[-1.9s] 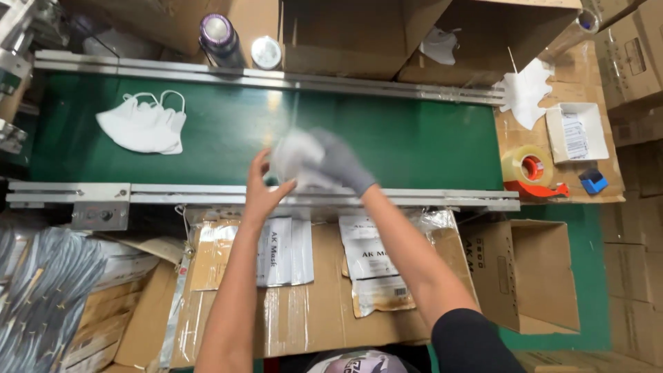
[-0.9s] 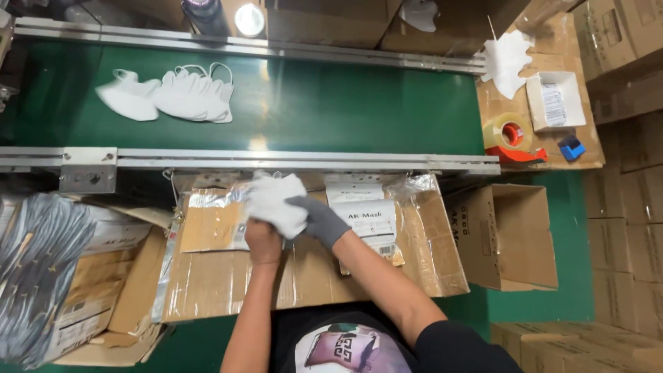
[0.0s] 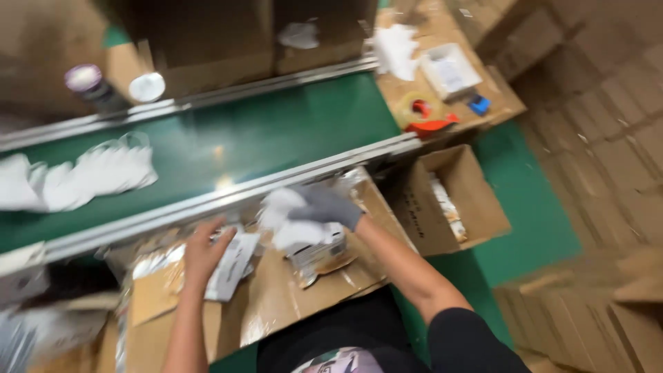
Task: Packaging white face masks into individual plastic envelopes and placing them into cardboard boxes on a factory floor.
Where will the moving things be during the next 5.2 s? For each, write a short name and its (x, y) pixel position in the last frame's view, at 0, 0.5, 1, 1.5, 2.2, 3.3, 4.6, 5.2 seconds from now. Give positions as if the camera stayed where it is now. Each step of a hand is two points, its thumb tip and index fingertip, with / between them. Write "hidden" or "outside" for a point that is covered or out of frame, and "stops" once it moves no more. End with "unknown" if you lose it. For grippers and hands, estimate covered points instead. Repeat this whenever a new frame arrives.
stack of white face masks: (290, 218) (224, 150) (233, 119) (266, 130) (271, 192) (232, 246) hidden hidden
AK Mask plastic pouch: (223, 264) (211, 252) (211, 252) (211, 252) (211, 252) (192, 246) (224, 232) (191, 229)
single white face mask: (299, 35) (299, 35) (299, 35) outside hidden hidden hidden hidden
left hand: (239, 234)/(230, 223) (225, 151)/(218, 142) (224, 113)/(222, 113) (253, 126)/(253, 125) (258, 205)/(246, 189) (208, 253)/(208, 250) (201, 204)/(202, 206) (158, 197)/(165, 204)
right hand: (288, 217)/(282, 197) (260, 145)/(273, 104) (288, 42)/(288, 36) outside/(313, 2) (272, 187)/(268, 164) (238, 234)/(238, 233) (225, 206)/(236, 197) (273, 236)/(276, 234)

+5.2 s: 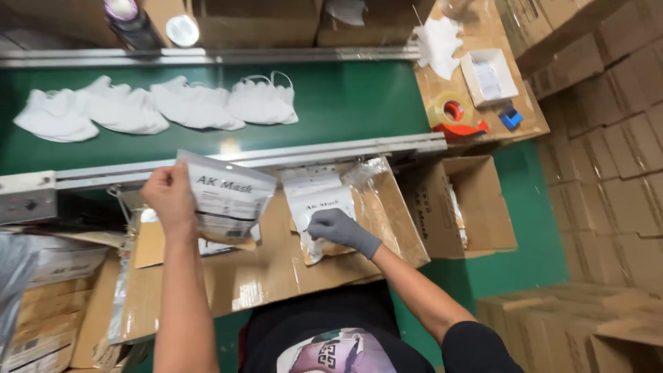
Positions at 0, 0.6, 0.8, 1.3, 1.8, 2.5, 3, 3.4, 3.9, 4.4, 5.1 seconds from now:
stack of white face masks: (263, 103) (263, 103) (263, 103) (304, 78) (269, 84) (256, 96) (189, 120) (196, 123) (205, 131) (248, 104) (226, 132)
AK Mask plastic pouch: (226, 202) (321, 195) stops
left hand: (201, 163)/(205, 172) (307, 231)/(306, 224) (236, 174)/(233, 168) (261, 122)/(245, 107) (261, 115)/(240, 96) (146, 120)/(118, 117) (186, 131)/(166, 117) (188, 135)/(174, 130) (206, 131)/(198, 124) (171, 135)/(177, 142) (237, 144)/(219, 122)
right hand: (304, 225)/(306, 223) (328, 188)/(340, 176) (329, 136)/(340, 136) (298, 85)/(309, 86) (280, 95)/(286, 88) (268, 98)/(270, 90) (212, 118)/(210, 88) (211, 134)/(217, 116) (230, 139)/(243, 108) (252, 119)/(264, 97) (238, 150)/(228, 107)

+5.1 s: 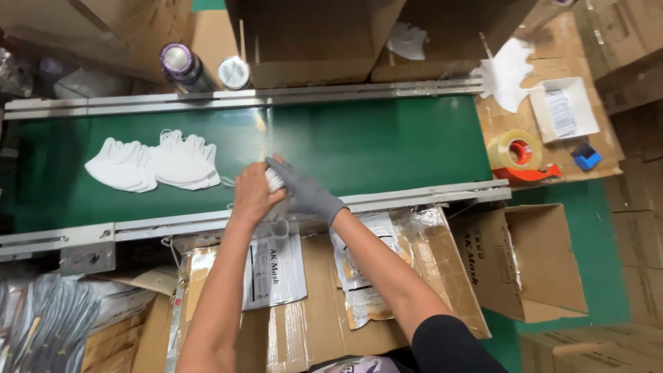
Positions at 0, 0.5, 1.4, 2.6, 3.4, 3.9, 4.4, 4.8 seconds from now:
stack of white face masks: (275, 183) (273, 217) (311, 209) (316, 238) hidden hidden hidden hidden
AK Mask plastic pouch: (249, 273) (249, 273) (235, 274) (290, 234) (321, 291) (282, 281) (376, 281) (374, 268)
left hand: (285, 192)/(266, 168) (256, 219)/(255, 207) (271, 266)/(266, 265) (308, 271)/(316, 251) (304, 275)/(302, 271) (253, 258)/(256, 259) (290, 264)/(291, 257) (241, 188)/(239, 186)
right hand: (285, 199)/(277, 153) (351, 211)/(351, 193) (320, 214)/(321, 195) (320, 260)/(314, 245) (328, 290)/(339, 280) (350, 327)/(348, 317) (392, 281)/(398, 267) (342, 160)/(360, 159)

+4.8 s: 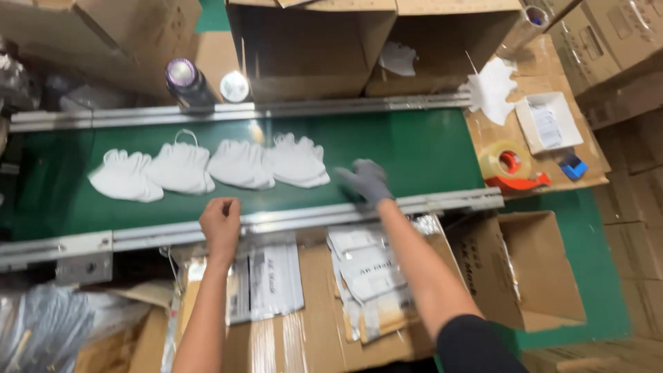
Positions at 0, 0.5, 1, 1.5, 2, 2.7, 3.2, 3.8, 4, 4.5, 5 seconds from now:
stack of white face masks: (297, 163) (313, 141) (297, 150) (305, 140) (245, 171) (263, 163) (273, 212) (267, 273) (270, 260) (313, 237) hidden
AK Mask plastic pouch: (247, 285) (247, 285) (247, 285) (247, 285) (247, 285) (247, 285) (226, 289) (234, 270) (243, 267) (289, 236) (287, 283)
left hand: (237, 200)/(235, 199) (272, 159)/(272, 158) (219, 163)/(215, 162) (198, 163)/(186, 162) (246, 186)/(232, 167) (256, 204)/(240, 189) (249, 282)/(246, 277) (243, 282)/(240, 277) (264, 269)/(263, 269) (297, 266)/(313, 253) (278, 265)/(273, 256)
right hand: (336, 174)/(354, 174) (313, 146)/(314, 134) (303, 150)/(301, 143) (301, 143)/(302, 133) (255, 178)/(245, 148) (264, 174)/(263, 149) (281, 211)/(283, 191) (277, 266)/(271, 260) (277, 257)/(284, 237) (302, 256)/(298, 238) (316, 265)/(320, 259)

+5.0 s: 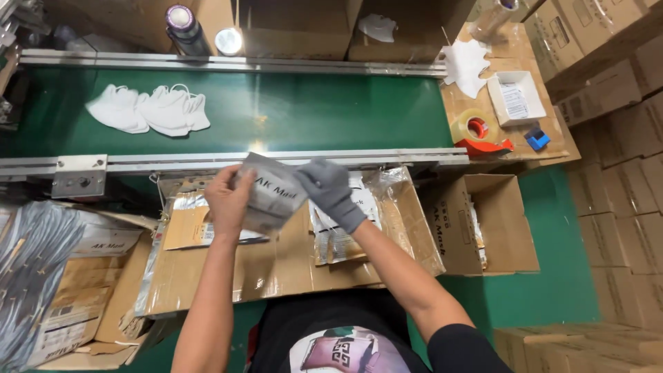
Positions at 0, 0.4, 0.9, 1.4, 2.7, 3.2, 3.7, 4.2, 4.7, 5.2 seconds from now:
AK Mask plastic pouch: (267, 197) (288, 208) (330, 192) hidden hidden hidden hidden hidden hidden hidden
pile of filled mask pouches: (345, 223) (345, 223) (345, 223) (329, 226) (459, 246) (469, 217) (453, 234) (454, 236) (522, 163) (522, 163)
left hand: (260, 177)/(256, 172) (286, 179)/(279, 185) (289, 170)/(280, 169) (333, 244)/(322, 209) unknown
right hand: (293, 184)/(297, 181) (284, 189)/(291, 187) (345, 190)/(350, 182) (365, 195)/(359, 210) (456, 242)/(461, 241) (452, 239)/(450, 227) (444, 251)/(441, 250) (420, 265)/(418, 267) (497, 272)/(494, 271) (420, 169)/(418, 165)

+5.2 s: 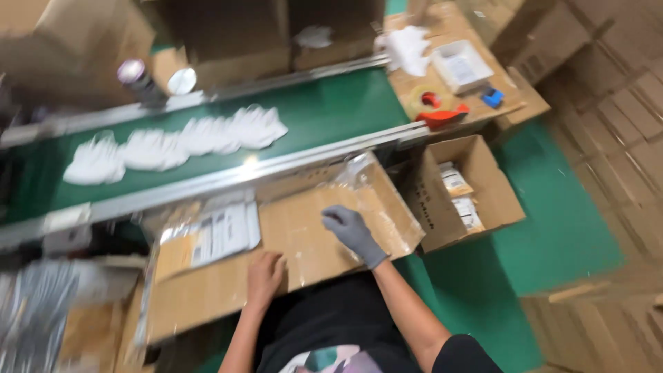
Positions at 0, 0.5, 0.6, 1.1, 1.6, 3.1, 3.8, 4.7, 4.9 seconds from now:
stack of white face masks: (258, 127) (258, 127) (258, 127) (277, 55) (233, 63) (213, 77) (223, 84) (218, 88) (253, 30)
left hand: (285, 260)/(283, 255) (292, 243)/(290, 236) (292, 242)/(289, 236) (267, 219)/(266, 214) (273, 134)/(270, 134) (233, 130)/(216, 115) (243, 136)/(226, 110) (245, 135)/(232, 120) (231, 183)/(223, 180)
right hand: (332, 217)/(332, 211) (308, 231)/(310, 226) (309, 228)/(311, 224) (305, 96)/(326, 96) (253, 102)/(265, 94) (238, 126)/(234, 97) (259, 139)/(259, 97) (250, 138)/(245, 114) (257, 135)/(259, 116)

